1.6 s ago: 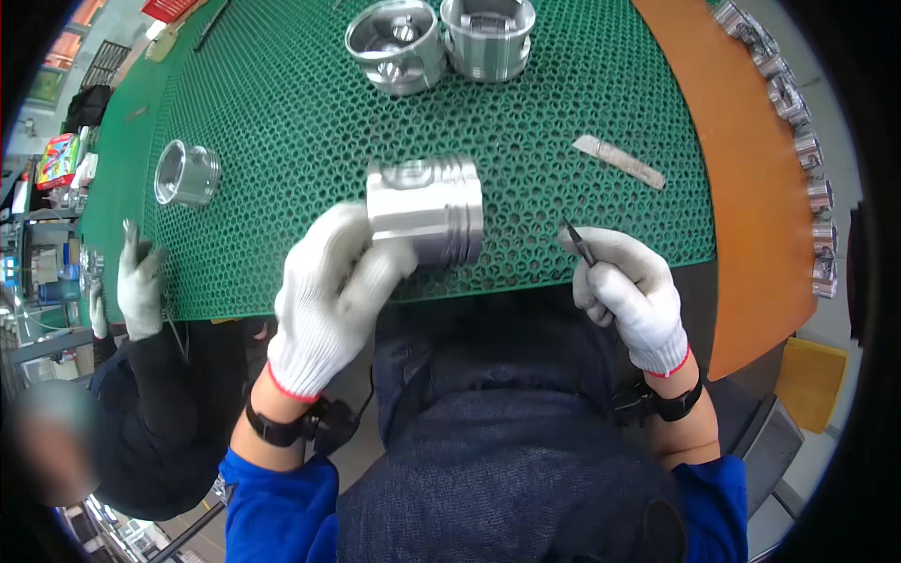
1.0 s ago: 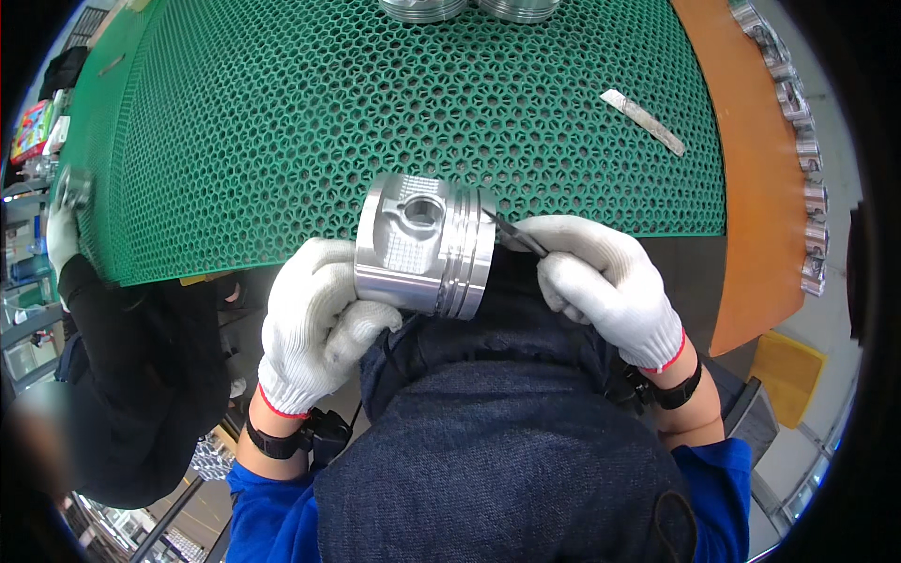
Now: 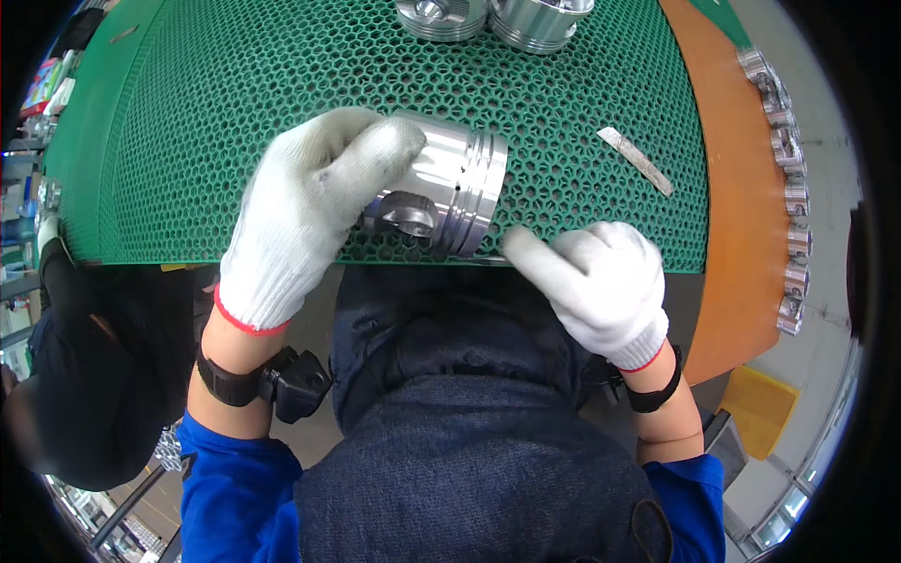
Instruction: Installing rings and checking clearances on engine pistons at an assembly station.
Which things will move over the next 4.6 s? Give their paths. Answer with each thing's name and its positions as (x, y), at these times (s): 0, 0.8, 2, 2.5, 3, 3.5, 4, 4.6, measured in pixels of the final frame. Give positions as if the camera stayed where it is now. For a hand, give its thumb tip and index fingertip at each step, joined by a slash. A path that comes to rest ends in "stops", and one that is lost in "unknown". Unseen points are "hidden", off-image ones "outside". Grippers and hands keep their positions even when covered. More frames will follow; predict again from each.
aluminium piston: (439, 186) (147, 92) stops
aluminium piston: (441, 17) (441, 17) (406, 112) (435, 254) (448, 218) (468, 189) (386, 138) (143, 160)
slim metal scraper tool: (490, 260) (570, 198) (574, 196) (538, 239) (529, 254) (522, 254) (539, 251) (575, 191)
left hand: (414, 130)/(404, 146) (293, 62)/(298, 12) (381, 110)/(387, 108) (409, 324)/(399, 298) (418, 246)/(410, 241) (448, 155)/(436, 158) (353, 148)/(330, 144) (454, 98)/(496, 30)
right hand: (551, 271)/(514, 240) (596, 225)/(588, 183) (599, 220)/(590, 183) (555, 267)/(520, 247) (548, 278)/(534, 243) (566, 274)/(542, 238) (577, 267)/(555, 240) (604, 212)/(599, 183)

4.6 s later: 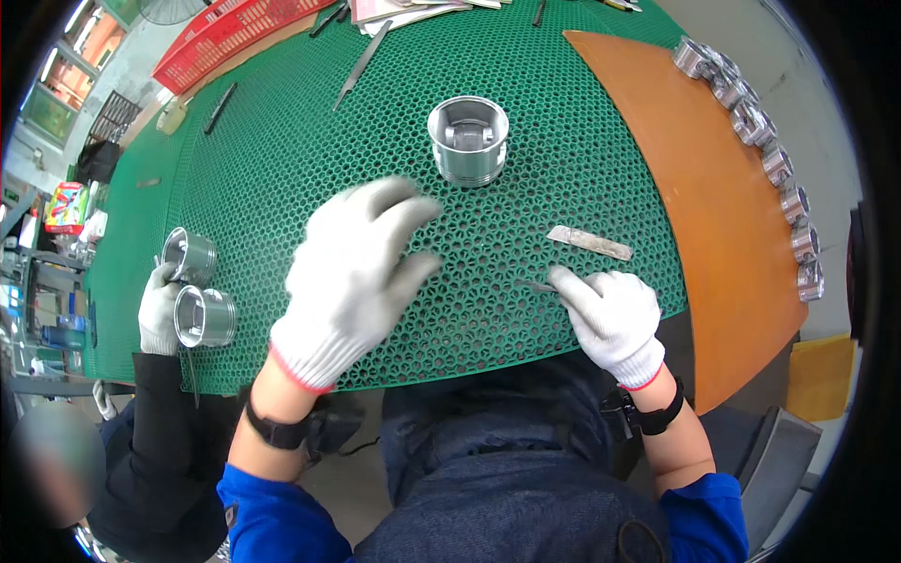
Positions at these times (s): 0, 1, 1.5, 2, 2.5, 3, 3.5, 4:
aluminium piston: (469, 141) (413, 339) (423, 377) (422, 329) (417, 305) (253, 232) (261, 216) (261, 216)
slim metal scraper tool: (542, 287) (557, 299) (506, 343) (499, 339) (495, 335) (620, 173) stops
left hand: (416, 259)/(425, 202) (402, 368)/(403, 351) (418, 433)/(403, 416) (394, 327)/(400, 316) (382, 267)/(405, 267) (257, 248)/(243, 231) (382, 323)/(376, 300) (359, 329)/(362, 311)
right hand: (572, 295)/(557, 275) (569, 319)/(552, 298) (510, 373)/(490, 357) (513, 353)/(491, 336) (532, 340)/(499, 325) (628, 232)/(620, 176) (819, 317)/(830, 246) unknown

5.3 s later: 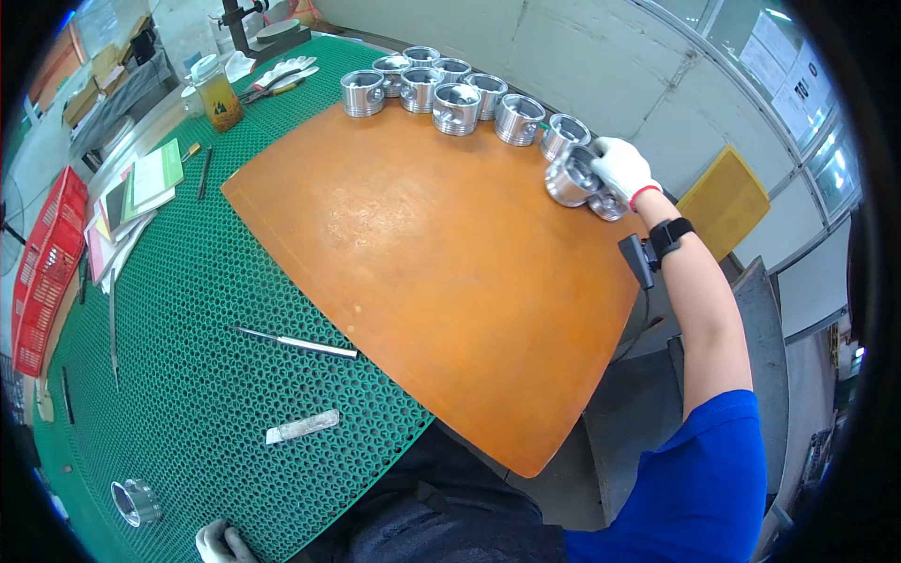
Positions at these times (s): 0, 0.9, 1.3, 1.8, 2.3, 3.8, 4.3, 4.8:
aluminium piston: hidden hidden hidden (354, 400) (220, 500) outside outside outside
aluminium piston: (573, 177) (527, 151) (543, 183) (238, 381) (179, 502) stops
slim metal scraper tool: (296, 342) (296, 342) (296, 342) (296, 342) hidden (303, 541) (284, 549) (284, 550)
left hand: (233, 529)/(223, 523) (230, 528)/(223, 522) (240, 529)/(232, 526) (241, 543)/(231, 540) outside outside outside outside
right hand: (596, 160)/(594, 154) (537, 141)/(537, 112) (545, 159)/(540, 135) (323, 356)/(278, 323) (185, 472)/(167, 457) (321, 549)/(302, 536) (306, 551)/(282, 543) (314, 540)/(276, 544)

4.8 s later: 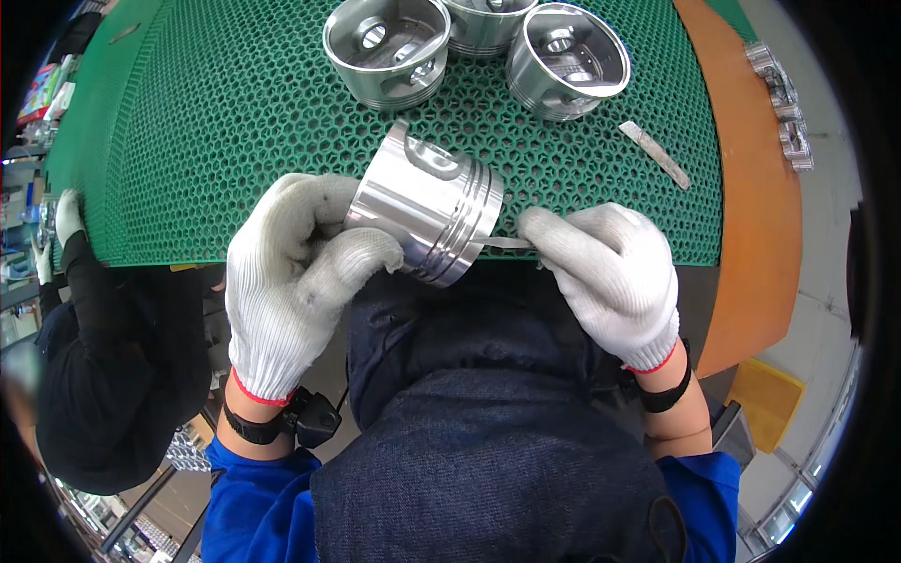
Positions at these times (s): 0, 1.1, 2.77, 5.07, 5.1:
aluminium piston: (425, 204) (419, 224) (42, 179) hidden hidden
aluminium piston: (387, 51) (387, 51) (353, 91) (435, 176) (437, 173)
slim metal scraper tool: (507, 242) (515, 209) (621, 200) (528, 183) (530, 182)
left hand: (391, 242)/(372, 212) (384, 232)/(366, 215) (377, 140)/(336, 140) (388, 206)/(372, 165) (389, 200)/(375, 161)
right hand: (555, 263)/(525, 224) (548, 242)/(530, 201) (627, 212)/(611, 181) (552, 222)/(536, 176) (554, 220)/(537, 174)

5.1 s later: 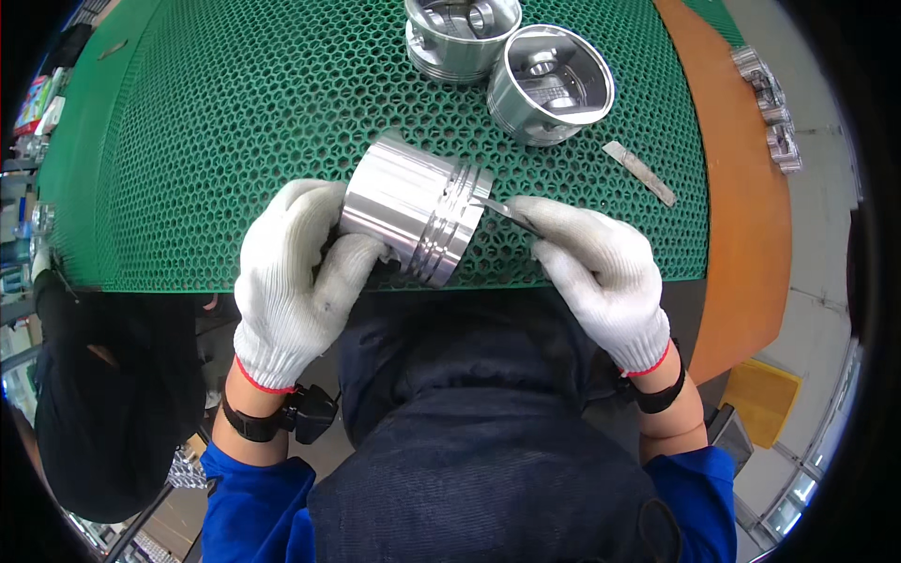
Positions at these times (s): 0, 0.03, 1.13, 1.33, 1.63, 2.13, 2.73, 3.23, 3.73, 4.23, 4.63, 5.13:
aluminium piston: (417, 210) (419, 206) (152, 123) (147, 126) (147, 126) (147, 126) (147, 126) (147, 126) (147, 126) hidden hidden hidden
aluminium piston: (549, 86) (549, 86) (549, 86) (549, 86) (539, 86) (409, 253) (414, 260) (428, 205) (421, 231) (406, 197) (160, 116) (138, 125)
aluminium piston: (459, 35) (459, 35) (459, 35) (459, 35) (459, 35) (459, 35) (459, 35) (459, 35) (459, 35) (459, 35) (459, 35) (412, 28)
slim metal scraper tool: (510, 214) (511, 214) (584, 232) (587, 235) (590, 240) (570, 237) (510, 262) (484, 279) (511, 241) (470, 302) (574, 245) (585, 244)
left hand: (371, 240)/(354, 200) (372, 234)/(356, 195) (152, 134)/(143, 104) (321, 111)/(348, 46) (487, 130)/(513, 107) (389, 299)/(370, 271) (402, 326)/(381, 288) (404, 195)/(393, 184) (413, 254)/(399, 230) (369, 191)/(353, 178) (176, 122)/(167, 77) (368, 74)/(371, 49)
right hand: (534, 251)/(517, 208) (536, 250)/(518, 206) (591, 266)/(568, 223) (597, 265)/(571, 221) (600, 270)/(572, 227) (587, 269)/(560, 226) (531, 293)/(506, 256) (542, 285)/(515, 256) (544, 269)/(525, 232) (531, 305)/(503, 279) (587, 273)/(562, 232) (599, 269)/(569, 231)

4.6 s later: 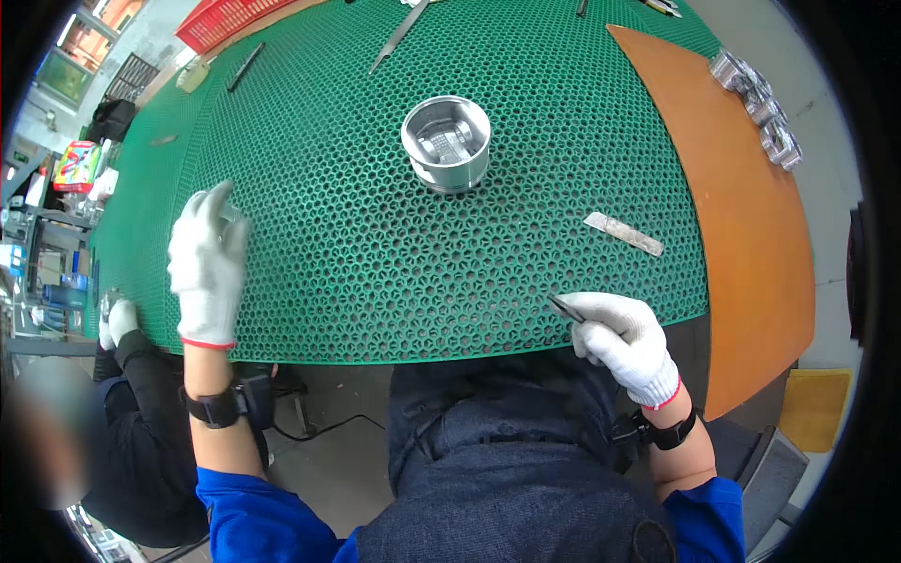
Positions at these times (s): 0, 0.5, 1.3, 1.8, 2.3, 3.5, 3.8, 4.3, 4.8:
aluminium piston: (225, 222) (207, 227) stops
aluminium piston: (446, 144) (407, 155) (441, 345) (447, 334) (466, 291) (251, 265) stops
slim metal scraper tool: (567, 310) (577, 307) (518, 325) (511, 353) (528, 320) (573, 189) stops
large orange board: (736, 218) (736, 218) (736, 218) (736, 218) (736, 218) (750, 221) (752, 232) (757, 268) (756, 286)
left hand: (240, 231)/(229, 195) (381, 197)/(379, 179) (404, 378)/(393, 356) (411, 366)/(402, 346) (431, 289)/(421, 281) (304, 304)/(289, 280) (361, 294)/(359, 269) stops
right hand: (575, 332)/(550, 301) (583, 327)/(557, 299) (528, 346)/(507, 340) (527, 370)/(499, 350) (552, 340)/(530, 313) (688, 355)/(709, 313) (710, 340)/(721, 298) (720, 424)/(733, 381) (725, 476)/(735, 441)

